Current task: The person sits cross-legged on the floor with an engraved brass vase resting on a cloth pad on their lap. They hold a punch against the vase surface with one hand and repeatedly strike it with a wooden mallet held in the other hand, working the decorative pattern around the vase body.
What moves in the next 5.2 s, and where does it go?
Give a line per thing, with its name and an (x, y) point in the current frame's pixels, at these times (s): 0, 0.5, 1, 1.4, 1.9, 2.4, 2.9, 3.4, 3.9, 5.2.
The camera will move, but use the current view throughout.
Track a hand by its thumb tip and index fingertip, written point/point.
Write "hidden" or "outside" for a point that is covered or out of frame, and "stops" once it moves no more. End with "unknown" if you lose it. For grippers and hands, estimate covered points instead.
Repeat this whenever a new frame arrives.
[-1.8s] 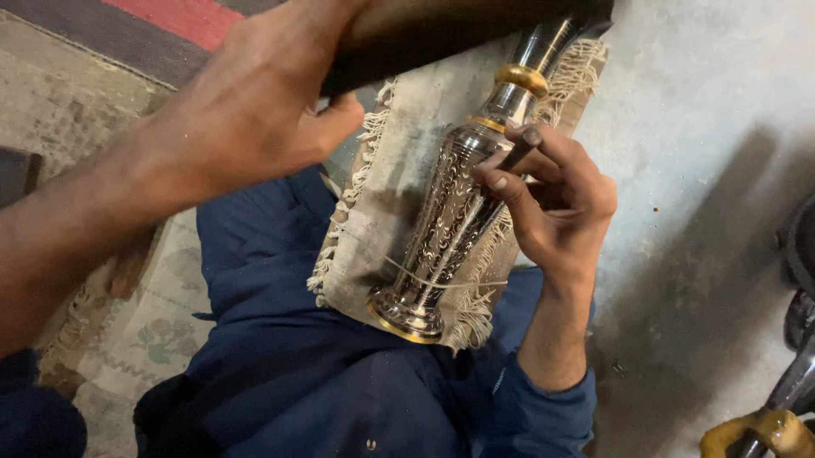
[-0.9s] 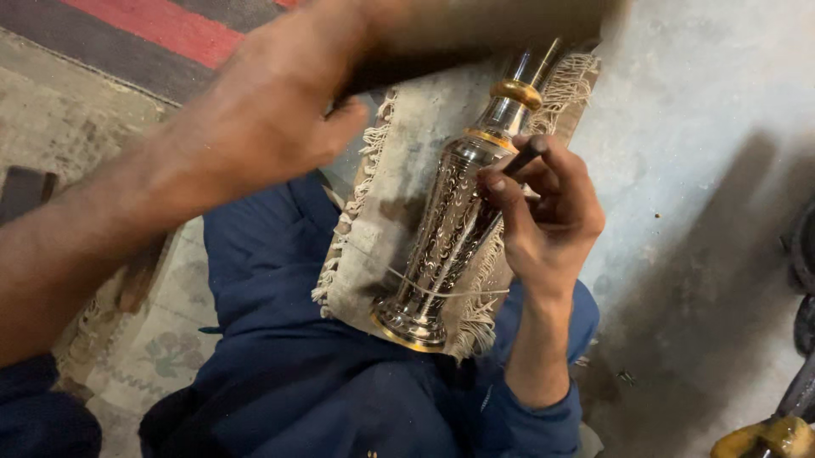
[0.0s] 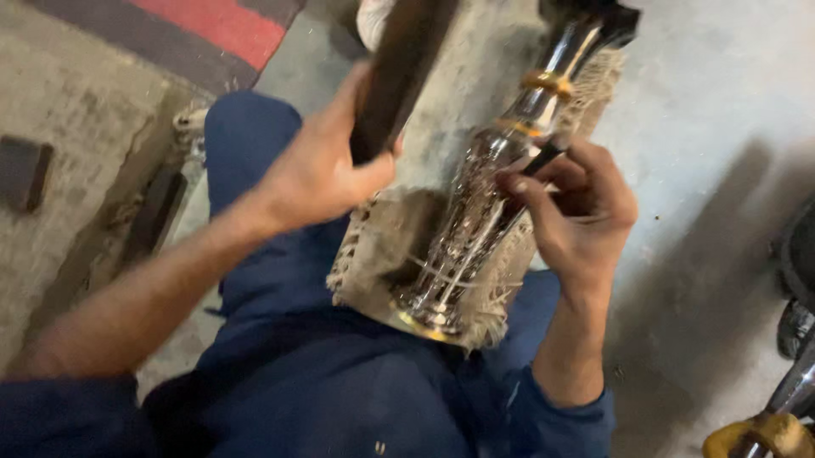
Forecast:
wooden mallet: (402, 66) (404, 92) (408, 89) (414, 82) (464, 39) (385, 22) (380, 88) (386, 84) (406, 107) (408, 106)
dark metal punch: (537, 162) (531, 166) (533, 165) (536, 167) (538, 164) (525, 152) (520, 175) (520, 169) (516, 170) (518, 177)
left hand: (391, 155)/(396, 77) (371, 107)/(427, 43) (375, 104)/(412, 49) (379, 89)/(430, 37) (380, 76)/(428, 25) (367, 70)/(429, 21) (379, 170)/(374, 96) (357, 141)/(388, 67) (360, 122)/(392, 59) (364, 98)/(436, 52)
right hand: (518, 175)/(547, 141) (516, 177)/(547, 142) (518, 176)/(543, 143) (517, 177)/(544, 147) (521, 180)/(545, 147) (513, 174)/(534, 135) (508, 192)/(523, 158) (504, 185)/(524, 152) (498, 186)/(517, 153) (507, 188)/(524, 149)

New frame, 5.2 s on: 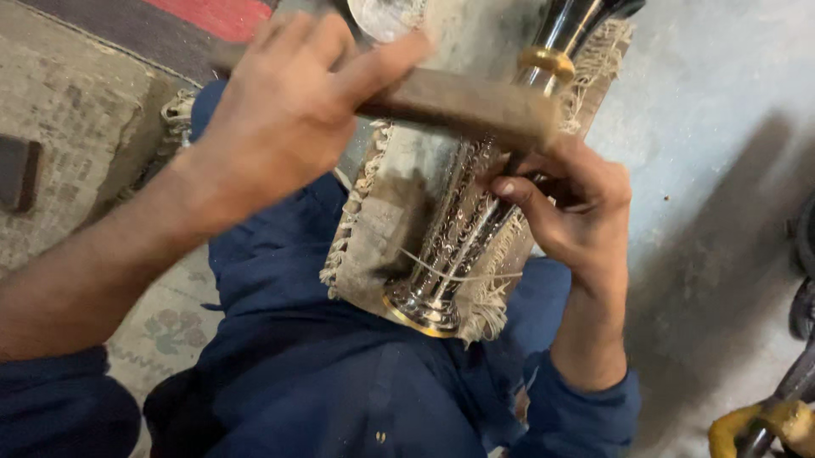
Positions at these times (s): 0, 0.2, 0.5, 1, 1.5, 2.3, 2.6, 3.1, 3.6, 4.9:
wooden mallet: (392, 92) (405, 37) (358, 38) (371, 64) (356, 124) (335, 161) (335, 161) (356, 150) (452, 82) hidden
dark metal punch: (513, 164) (524, 148) (514, 150) (496, 159) (567, 207) (596, 278) (569, 250) (530, 210) (528, 207) (526, 200)
left hand: (346, 84)/(418, 32) (360, 100)/(378, 4) (344, 99)/(344, 2) (336, 112)/(377, 50) (317, 165)/(340, 122) (448, 348)/(464, 353) (426, 348)/(448, 352) (327, 181)/(342, 141) (358, 95)/(433, 23) unknown
right hand: (502, 176)/(519, 135) (502, 166)/(526, 126) (496, 169)/(519, 130) (491, 182)/(495, 134) (518, 209)/(575, 188) (600, 272)/(607, 260) (550, 248)/(588, 234) (511, 207)/(557, 187) (507, 205)/(547, 196) (512, 198)/(548, 191)

